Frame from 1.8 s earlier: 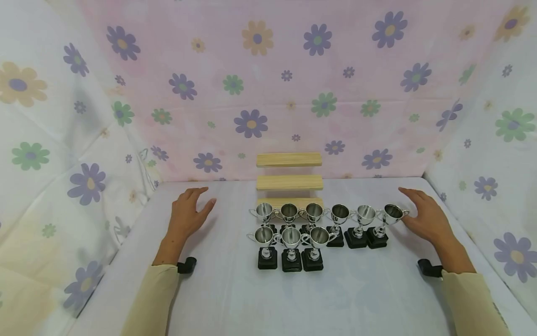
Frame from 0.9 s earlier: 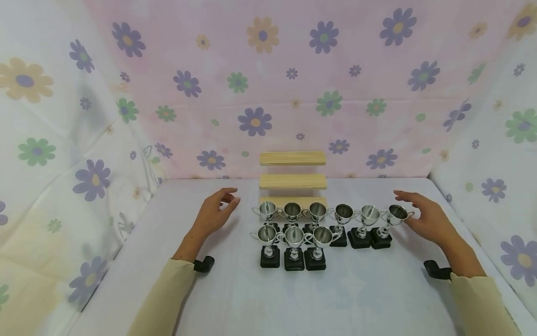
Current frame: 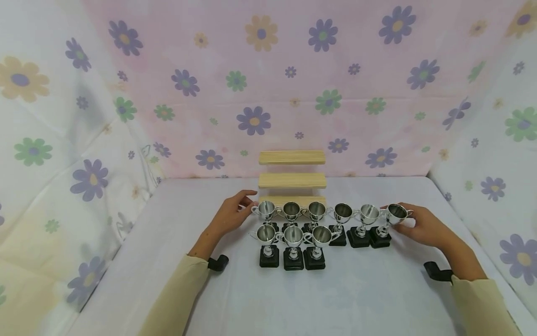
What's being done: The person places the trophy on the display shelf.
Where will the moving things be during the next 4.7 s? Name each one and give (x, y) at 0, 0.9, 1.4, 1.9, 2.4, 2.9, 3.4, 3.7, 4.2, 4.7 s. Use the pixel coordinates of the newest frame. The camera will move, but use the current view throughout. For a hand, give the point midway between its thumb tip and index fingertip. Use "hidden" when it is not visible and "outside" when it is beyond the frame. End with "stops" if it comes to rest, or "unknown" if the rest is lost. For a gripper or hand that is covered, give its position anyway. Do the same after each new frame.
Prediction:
small silver trophy with black base: (387, 227) (387, 227) (387, 226) (389, 224) (393, 220) (395, 202) (393, 175) (383, 162) (370, 146) (359, 138)
right hand: (382, 219) (381, 225) (381, 226) (383, 222) (386, 218) (387, 201) (388, 177) (379, 164) (363, 148) (354, 140)

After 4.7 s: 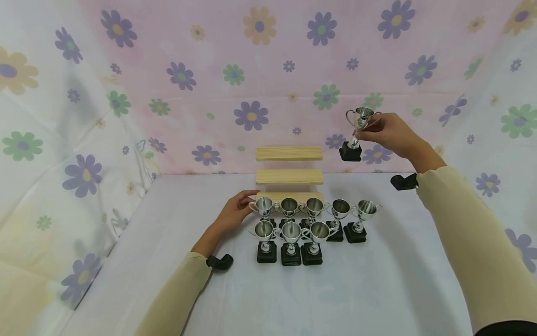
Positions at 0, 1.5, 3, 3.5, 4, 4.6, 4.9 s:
small silver trophy with black base: (357, 134) (322, 128) (285, 126) (278, 126) (272, 129) (268, 132) (267, 132)
right hand: (352, 137) (316, 129) (280, 127) (272, 127) (266, 129) (262, 131) (261, 131)

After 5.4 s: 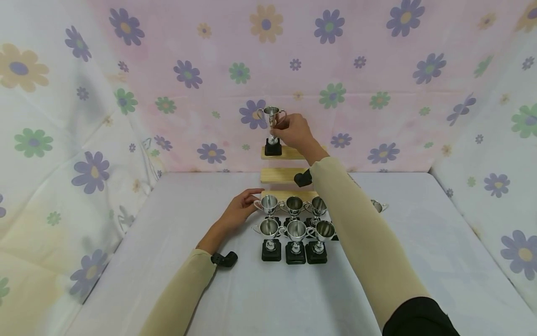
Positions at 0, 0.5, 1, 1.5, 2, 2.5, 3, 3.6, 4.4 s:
right hand: (266, 132) (266, 132) (266, 132) (271, 132) (281, 134) (295, 135) (306, 142) (325, 160) (355, 185)

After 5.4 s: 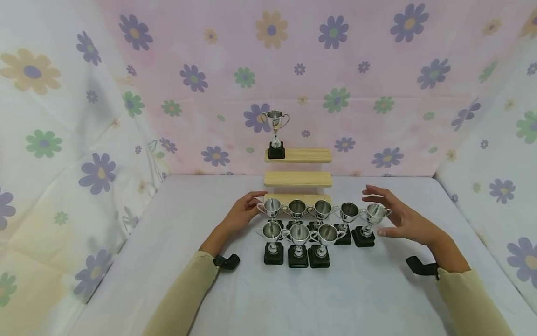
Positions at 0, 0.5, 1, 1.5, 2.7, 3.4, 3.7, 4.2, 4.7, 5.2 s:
small silver trophy with black base: (369, 226) (369, 226) (369, 225) (369, 225) (378, 215) (378, 195) (373, 186) (359, 170) (346, 159) (336, 146)
right hand: (367, 210) (365, 220) (362, 222) (362, 222) (370, 212) (369, 194) (365, 185) (352, 170) (338, 158) (330, 146)

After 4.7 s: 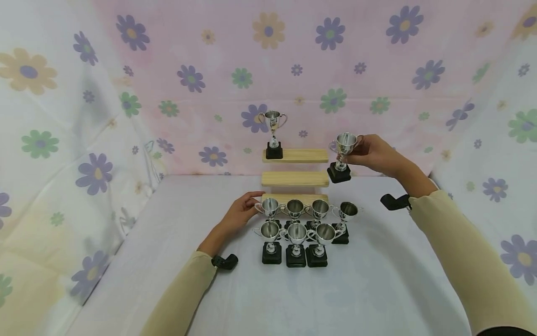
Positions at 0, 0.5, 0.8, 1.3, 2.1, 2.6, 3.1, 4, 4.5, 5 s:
small silver trophy with black base: (343, 159) (334, 146) (327, 139) (316, 134) (302, 134) (298, 136) stops
right hand: (335, 158) (327, 146) (321, 140) (309, 134) (296, 135) (292, 136) (290, 137) (288, 137) (294, 135) (311, 133)

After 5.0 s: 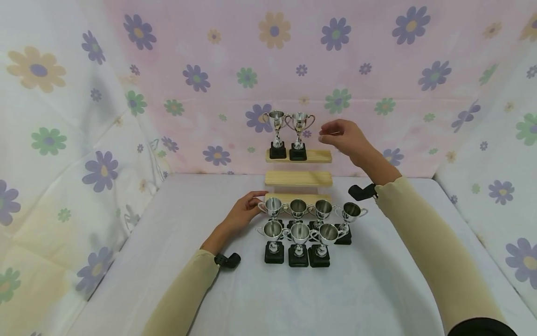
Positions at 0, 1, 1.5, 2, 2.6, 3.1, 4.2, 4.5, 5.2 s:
small silver trophy with black base: (347, 224) (347, 224) (347, 224) (347, 224) (347, 224) (346, 224) (347, 223) (349, 221) (353, 214)
right hand: (315, 134) (341, 165) (345, 185) (346, 204) (341, 217) (337, 221) (337, 220) (340, 218) (344, 212)

